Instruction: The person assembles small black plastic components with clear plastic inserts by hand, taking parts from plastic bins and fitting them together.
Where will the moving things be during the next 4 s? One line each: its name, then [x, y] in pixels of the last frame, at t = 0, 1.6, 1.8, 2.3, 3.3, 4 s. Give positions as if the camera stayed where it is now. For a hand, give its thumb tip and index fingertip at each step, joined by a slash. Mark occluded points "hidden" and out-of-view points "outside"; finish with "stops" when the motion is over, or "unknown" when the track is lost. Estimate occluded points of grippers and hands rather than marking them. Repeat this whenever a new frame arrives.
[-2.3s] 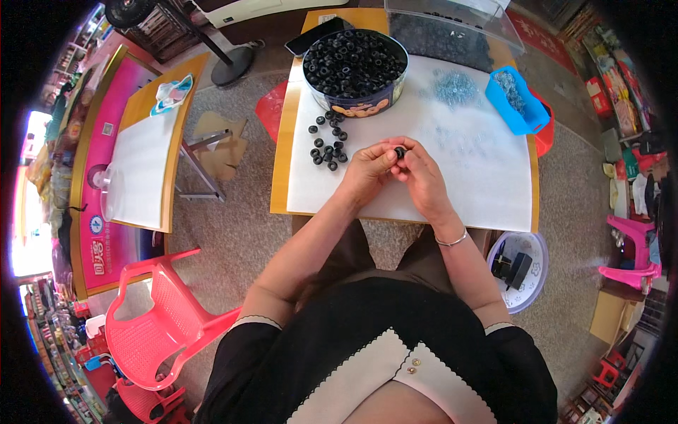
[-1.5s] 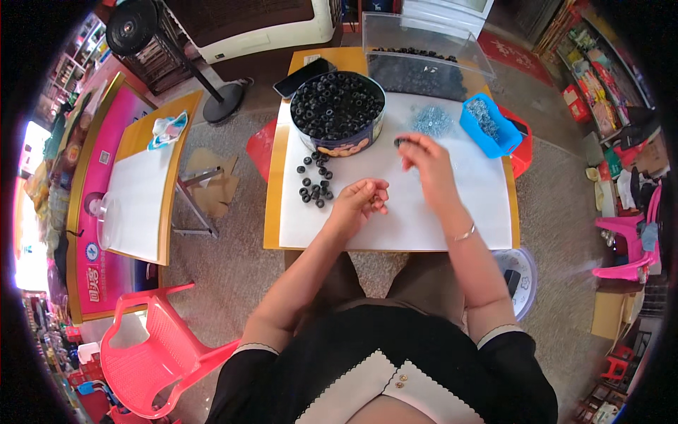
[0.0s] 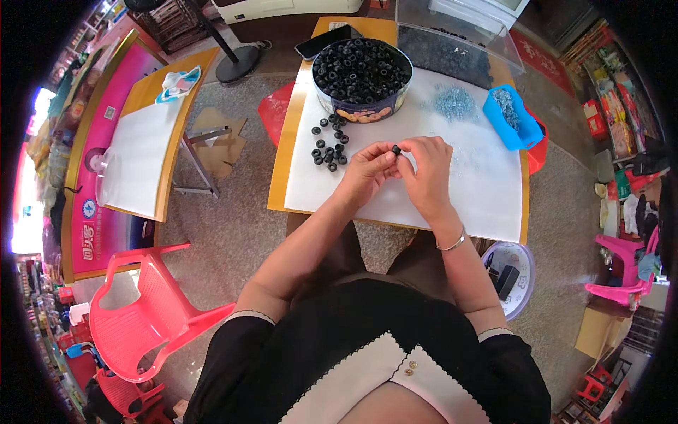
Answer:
black plastic ring: [396, 151] [392, 157] [393, 158] [399, 161] [405, 163] [410, 166]
left hand: [389, 152]/[396, 148] [387, 158]/[394, 153] [387, 158]/[396, 154] [392, 159]/[401, 157] [399, 162]/[407, 160] [405, 165]/[413, 164]
right hand: [403, 157]/[402, 147] [466, 187]/[468, 180] [461, 182]/[464, 174] [415, 169]/[419, 163] [416, 102]/[415, 100] [375, 85]/[376, 82]

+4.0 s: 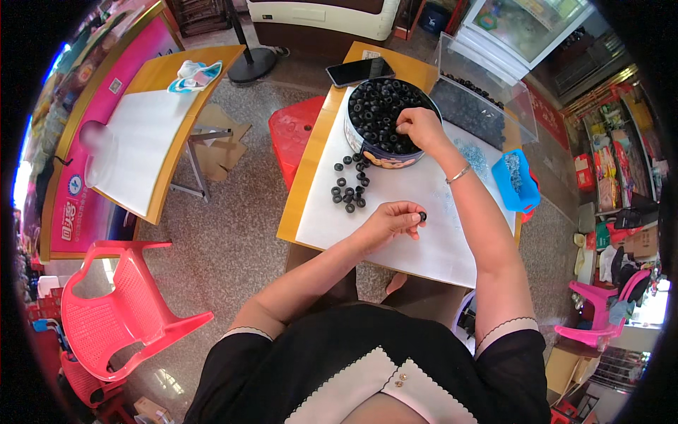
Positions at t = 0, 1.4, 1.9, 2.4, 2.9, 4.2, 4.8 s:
black plastic ring: [422, 216] [420, 211] [417, 209] [409, 201] [407, 201] [415, 212] [420, 218]
small black plastic cap: hidden hidden [423, 144] [434, 203] [425, 227] [424, 217] hidden
left hand: [418, 216]/[424, 214] [415, 210]/[421, 210] [412, 209]/[419, 207] [404, 200]/[411, 199] [402, 200]/[408, 199] [410, 211]/[416, 206] [415, 218]/[420, 212]
right hand: [400, 128]/[401, 125] [402, 134]/[400, 127] [425, 151]/[419, 142] [435, 210]/[431, 199] [430, 232]/[433, 220] [431, 222]/[430, 217] [432, 224]/[432, 225]

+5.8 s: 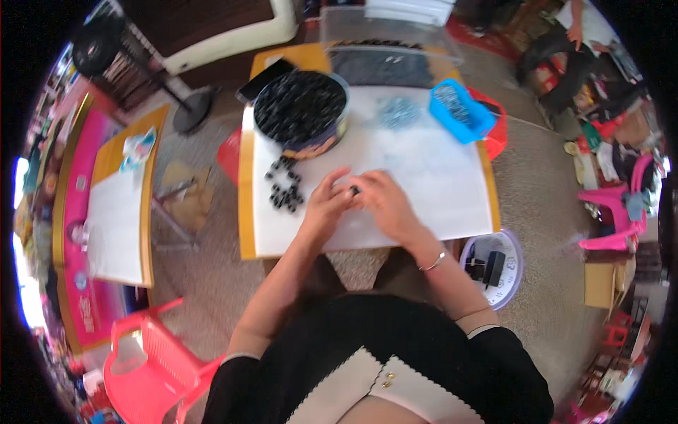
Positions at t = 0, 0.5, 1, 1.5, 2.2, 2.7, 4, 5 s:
left hand: [350, 191]/[346, 170] [348, 187]/[350, 178] [352, 190]/[348, 169] [358, 193]/[348, 161] [349, 186]/[350, 162] [352, 186]/[359, 179] [354, 185]/[360, 178] [358, 192]/[352, 163]
right hand: [366, 196]/[356, 180] [364, 193]/[364, 187] [369, 190]/[361, 179] [369, 198]/[355, 190] [358, 193]/[351, 180] [367, 187]/[367, 182] [366, 184]/[367, 188] [365, 200]/[363, 183]

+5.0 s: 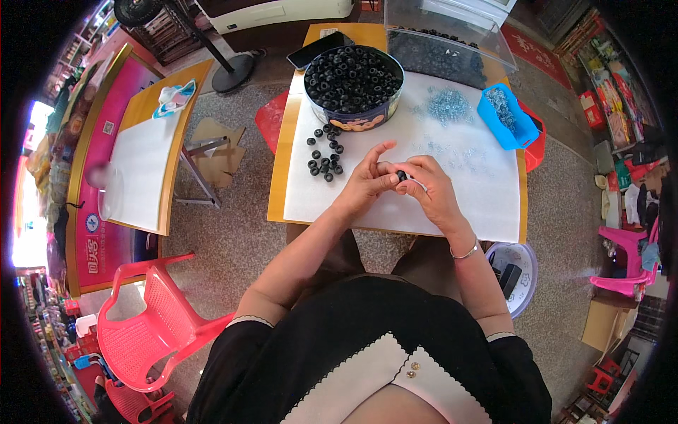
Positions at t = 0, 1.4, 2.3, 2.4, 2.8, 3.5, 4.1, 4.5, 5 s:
left hand: [397, 175]/[394, 145] [389, 167]/[393, 147] [392, 164]/[403, 156] [393, 164]/[403, 157] [393, 164]/[404, 157] [380, 156]/[393, 154] [389, 166]/[394, 161] [378, 159]/[392, 159] [384, 162]/[397, 163]
right hand: [403, 184]/[404, 166] [400, 175]/[391, 164] [385, 73]/[382, 72] [375, 86]/[376, 87] [371, 95]/[369, 93] [398, 163]/[396, 154] [402, 172]/[399, 157] stops

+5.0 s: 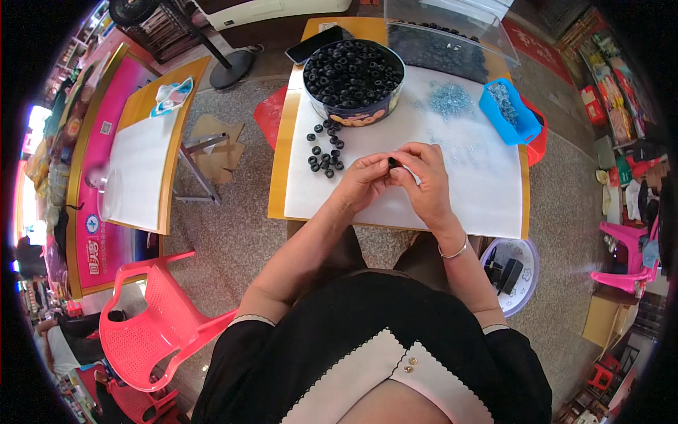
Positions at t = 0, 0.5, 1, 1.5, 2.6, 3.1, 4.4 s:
right hand: [400, 171]/[396, 154] [466, 172]/[467, 167] [452, 175]/[452, 170] [403, 165]/[402, 158] [385, 91]/[384, 92] [373, 78]/[372, 78] [406, 157]/[401, 155]

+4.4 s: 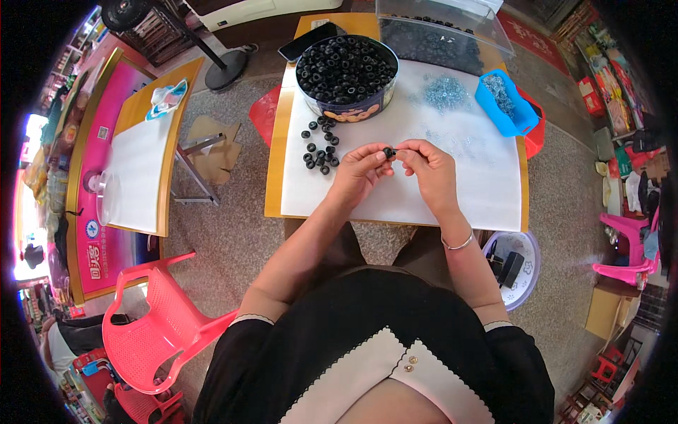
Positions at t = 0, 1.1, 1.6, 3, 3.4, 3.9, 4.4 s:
black plastic ring: [389, 153] [394, 159] [396, 163] [421, 6] hidden hidden hidden
left hand: [379, 153]/[387, 147] [390, 163]/[395, 150] [389, 162]/[379, 130] [390, 155]/[399, 144] stops
right hand: [404, 152]/[399, 150] [401, 164]/[401, 156] [401, 167]/[391, 156] [423, 9]/[425, 4] [377, 77]/[376, 79] [379, 81]/[375, 82] [375, 88]/[374, 86]

